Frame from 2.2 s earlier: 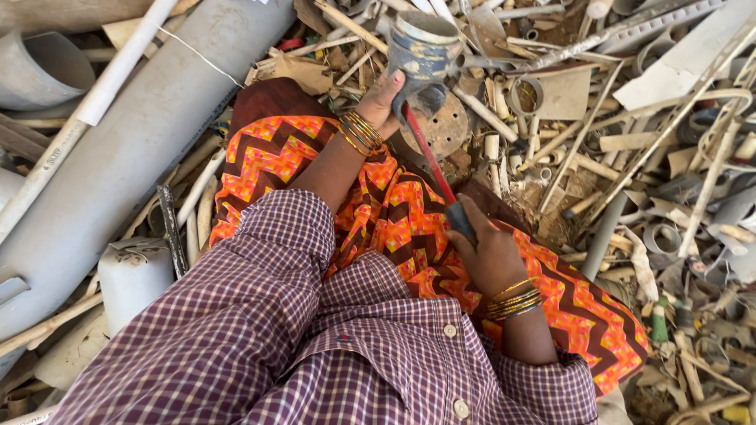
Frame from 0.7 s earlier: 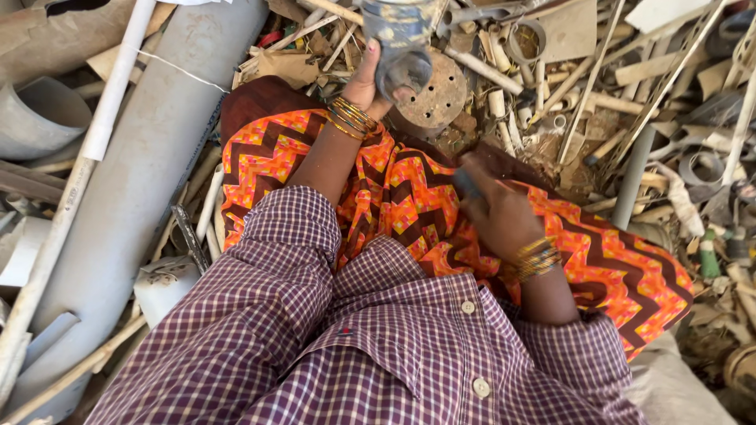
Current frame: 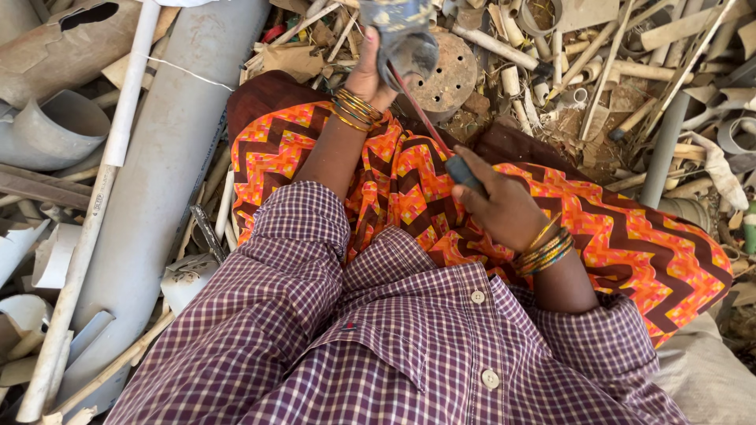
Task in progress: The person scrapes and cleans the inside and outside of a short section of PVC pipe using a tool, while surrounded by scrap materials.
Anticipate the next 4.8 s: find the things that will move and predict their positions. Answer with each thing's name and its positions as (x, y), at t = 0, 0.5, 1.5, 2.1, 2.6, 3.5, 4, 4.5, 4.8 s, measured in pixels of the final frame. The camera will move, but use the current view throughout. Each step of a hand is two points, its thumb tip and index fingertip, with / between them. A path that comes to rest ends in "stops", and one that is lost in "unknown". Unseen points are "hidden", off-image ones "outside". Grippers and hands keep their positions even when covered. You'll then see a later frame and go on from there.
gray PVC pipe fitting: (402, 32) (397, 37) (408, 42) (408, 35) (398, 25) (366, 29) (374, 30) stops
red-bladed knife with dark handle: (442, 144) (440, 140) (465, 132) (474, 151) (512, 92) (424, 153) (445, 155) (441, 145) (422, 155)
left hand: (369, 32)/(407, 30) (364, 37)/(406, 31) (381, 38)/(413, 30) (400, 44)/(400, 19) (414, 53)/(364, 8) (323, 27)/(377, 20) (357, 65)/(358, 13) (336, 27)/(386, 19) (336, 23)/(390, 23)
right hand: (461, 187)/(466, 140) (460, 184)/(469, 142) (470, 183)/(487, 139) (472, 183)/(486, 138) (508, 154)/(509, 127) (472, 214)/(468, 167) (477, 212)/(481, 163) (475, 211)/(473, 167) (462, 213)/(466, 168)

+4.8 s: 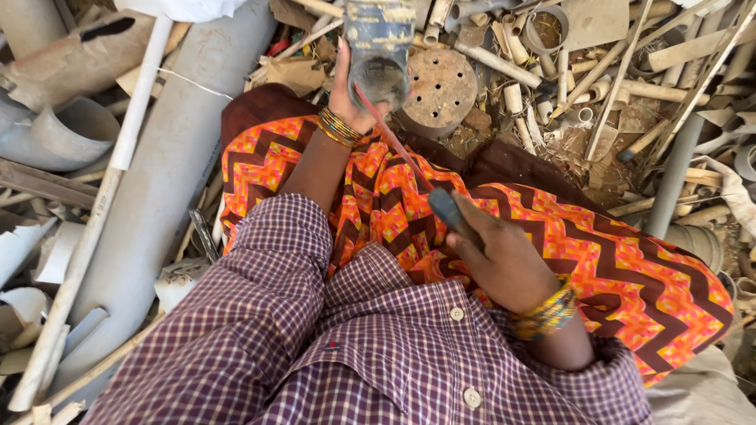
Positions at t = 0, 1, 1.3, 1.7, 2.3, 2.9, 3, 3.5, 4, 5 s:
gray PVC pipe fitting: (379, 52) (401, 68) (406, 65) (406, 57) (418, 61) (419, 73) (414, 75) (423, 84) (413, 77) (409, 84)
red-bladed knife with dark handle: (419, 175) (423, 175) (427, 172) (432, 184) (436, 163) (442, 148) (440, 161) (453, 145) (457, 159) (444, 164)
left hand: (340, 44)/(393, 45) (365, 51)/(407, 60) (368, 49)/(412, 57) (373, 53)/(413, 58) (391, 54)/(419, 53) (407, 69)/(409, 67) (399, 64)/(404, 64) (408, 72)/(421, 77) (400, 69)/(410, 75) (403, 79)/(396, 76)
right hand: (457, 234)/(463, 189) (447, 240)/(459, 192) (453, 239)/(464, 189) (462, 250)/(473, 197) (461, 232)/(474, 185) (473, 210)/(476, 169) (470, 218)/(472, 176) (477, 204)/(478, 165) (483, 210)/(491, 176) (469, 212)/(478, 182)

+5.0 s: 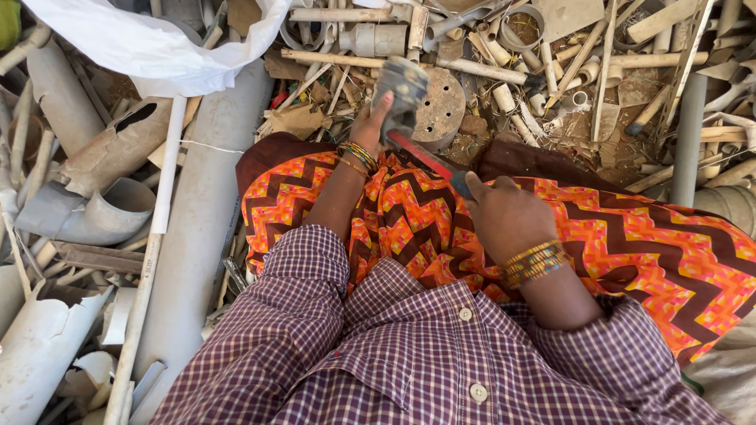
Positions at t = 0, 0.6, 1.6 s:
gray PVC pipe fitting: (399, 99) (393, 93) (386, 87)
left hand: (391, 96)/(387, 94) (371, 88)/(398, 95) (350, 80)/(392, 78)

